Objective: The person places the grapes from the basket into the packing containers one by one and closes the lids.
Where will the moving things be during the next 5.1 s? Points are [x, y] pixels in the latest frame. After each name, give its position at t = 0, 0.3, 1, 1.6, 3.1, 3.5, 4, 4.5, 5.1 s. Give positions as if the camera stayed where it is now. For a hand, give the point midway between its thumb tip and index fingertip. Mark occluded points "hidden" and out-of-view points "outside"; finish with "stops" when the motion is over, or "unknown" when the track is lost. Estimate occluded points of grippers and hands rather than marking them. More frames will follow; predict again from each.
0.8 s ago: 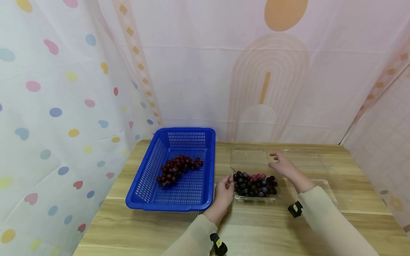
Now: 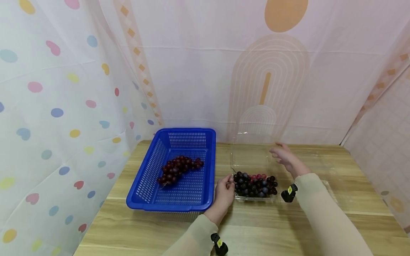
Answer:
clear plastic clamshell container: [254, 175] [255, 175] [256, 180] stops
right hand: [262, 146] [263, 141] [272, 164] [272, 181] [267, 196] [267, 196] [268, 199] [271, 174] [269, 172]

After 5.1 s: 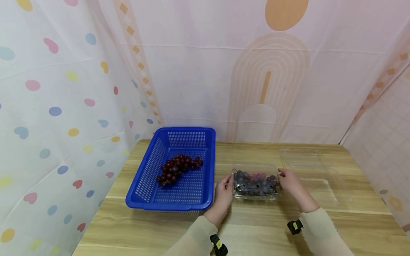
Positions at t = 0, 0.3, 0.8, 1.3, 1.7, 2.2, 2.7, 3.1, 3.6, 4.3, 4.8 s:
left hand: [222, 177] [222, 177] [226, 190] [228, 194] [227, 194] [229, 193] [241, 205] [209, 170] [149, 151] [131, 162] [134, 165]
right hand: [269, 171] [268, 171] [268, 171] [268, 171] [268, 171] [269, 170] [269, 171] [269, 169] [263, 160] [231, 149] [205, 148]

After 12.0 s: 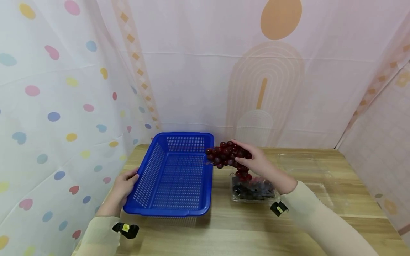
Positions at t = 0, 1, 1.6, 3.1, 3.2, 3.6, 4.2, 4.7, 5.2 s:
bunch of red grapes: hidden [267, 161] [292, 163] [316, 171] [315, 171] [316, 173] [317, 176] [316, 179] [314, 182]

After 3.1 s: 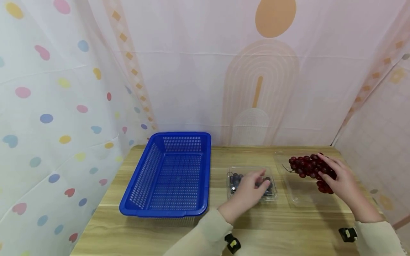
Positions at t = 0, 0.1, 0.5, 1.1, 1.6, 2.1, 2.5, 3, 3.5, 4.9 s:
bunch of red grapes: [313, 169] [312, 169] [312, 170] [313, 173] [312, 177] [311, 179] [312, 181] [312, 187] stops
left hand: [257, 174] [268, 178] [282, 186] [281, 197] [286, 199] [291, 204] [290, 204] stops
right hand: [308, 162] [308, 163] [307, 164] [308, 167] [308, 171] [306, 172] [306, 173] [304, 179] stops

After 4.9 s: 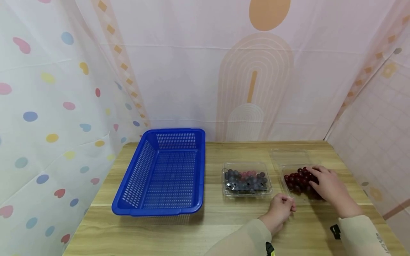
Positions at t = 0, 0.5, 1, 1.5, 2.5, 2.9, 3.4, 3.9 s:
clear plastic clamshell container: [302, 176] [302, 176] [303, 176] [304, 176] [307, 173] [308, 174] [309, 179] [311, 182]
right hand: [297, 175] [299, 177] [302, 168] [313, 157] [312, 142] [324, 143] [329, 155] unknown

